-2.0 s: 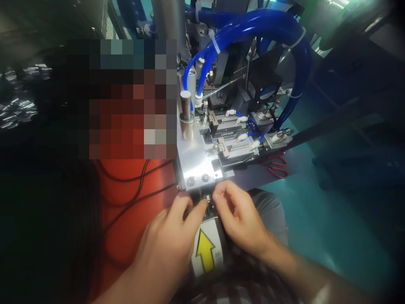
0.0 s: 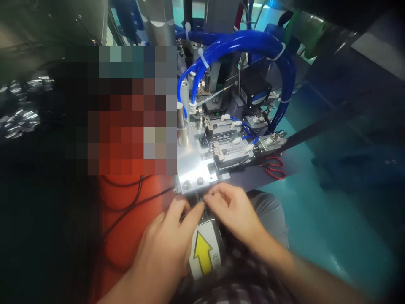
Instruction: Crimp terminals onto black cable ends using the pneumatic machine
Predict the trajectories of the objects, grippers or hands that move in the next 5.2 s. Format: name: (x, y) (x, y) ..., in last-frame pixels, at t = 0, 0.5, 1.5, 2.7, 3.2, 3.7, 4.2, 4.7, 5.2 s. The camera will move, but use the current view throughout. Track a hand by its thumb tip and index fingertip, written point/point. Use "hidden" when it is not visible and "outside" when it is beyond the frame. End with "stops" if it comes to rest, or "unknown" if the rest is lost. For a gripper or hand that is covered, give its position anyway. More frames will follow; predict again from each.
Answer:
left hand: (183, 225)/(202, 205) (186, 222)/(202, 206) (183, 224)/(201, 204) (181, 217)/(196, 209) stops
right hand: (204, 196)/(208, 203) (208, 199)/(209, 202) (210, 196)/(213, 206) (211, 195)/(216, 207) (215, 190)/(215, 203) (212, 195)/(216, 207) (211, 192)/(216, 205) (213, 194)/(215, 204) (215, 189)/(214, 202)

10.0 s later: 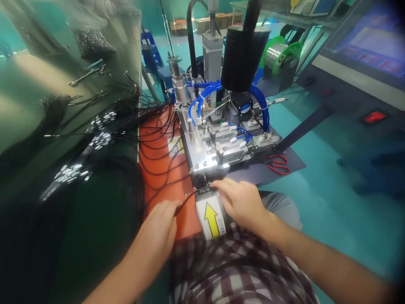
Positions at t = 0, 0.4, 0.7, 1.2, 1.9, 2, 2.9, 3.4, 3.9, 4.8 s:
black cable with stripped wire end: (186, 199) (185, 193) (180, 195) (187, 192) (187, 193) (187, 193) (183, 176) (183, 174) (168, 173) (168, 173)
left hand: (174, 214)/(183, 204) (169, 200)/(176, 200) (172, 212)/(190, 193) (174, 209)/(185, 194) (173, 210)/(185, 195) (173, 211)/(185, 194) (171, 193)/(182, 180) (183, 189)/(182, 178) (142, 193)/(147, 181) (114, 259)/(127, 250)
right hand: (224, 190)/(212, 187) (223, 190)/(212, 187) (223, 190)/(211, 187) (235, 190)/(227, 183) (227, 191)/(214, 186) (231, 191)/(221, 184) (248, 222)/(241, 215) (243, 241)/(236, 236) (238, 249)/(232, 248) outside/(147, 301)

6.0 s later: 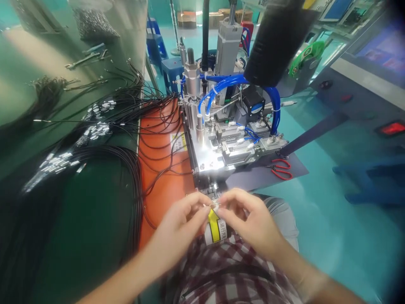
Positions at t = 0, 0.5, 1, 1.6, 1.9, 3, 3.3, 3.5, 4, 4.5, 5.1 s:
black cable with stripped wire end: (212, 206) (208, 204) (202, 207) (204, 210) (204, 211) (208, 219) (208, 219) (209, 219) (214, 231) (217, 240) (215, 235)
left hand: (214, 209)/(214, 215) (208, 209)/(211, 204) (202, 209)/(203, 207) (203, 207)/(198, 219) (203, 208)/(199, 218) (209, 213)/(204, 223) (210, 216)/(206, 225) (210, 217)/(207, 226) (215, 228)/(211, 236) (218, 240)/(214, 247) (216, 234)/(211, 241)
right hand: (218, 208)/(218, 209) (213, 207)/(213, 211) (209, 212)/(210, 220) (212, 215)/(211, 218) (210, 211)/(209, 214) (215, 219)/(214, 224) (213, 217)/(214, 224) (212, 220)/(215, 225) (218, 226)/(218, 234) (221, 236)/(223, 243) (220, 239)/(222, 240)

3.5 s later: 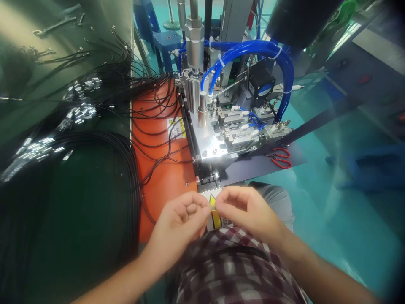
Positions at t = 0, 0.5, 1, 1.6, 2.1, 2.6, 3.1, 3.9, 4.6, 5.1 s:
black cable with stripped wire end: (212, 209) (217, 220) (221, 229) (219, 224) (217, 219) (210, 206) (216, 184) stops
left hand: (213, 206)/(210, 215) (219, 217)/(215, 225) (223, 229)/(218, 236) (221, 223)/(215, 230) (217, 217)/(213, 226) (212, 202)/(207, 211) (220, 179)/(213, 187) (225, 181)/(217, 190) (223, 180)/(215, 187) (220, 178)/(214, 187)
right hand: (215, 209)/(218, 214) (222, 215)/(223, 223) (225, 225)/(227, 231) (225, 228)/(226, 228) (221, 219)/(224, 223) (216, 205)/(216, 209) (220, 188)/(220, 194) (219, 182)/(224, 187) stops

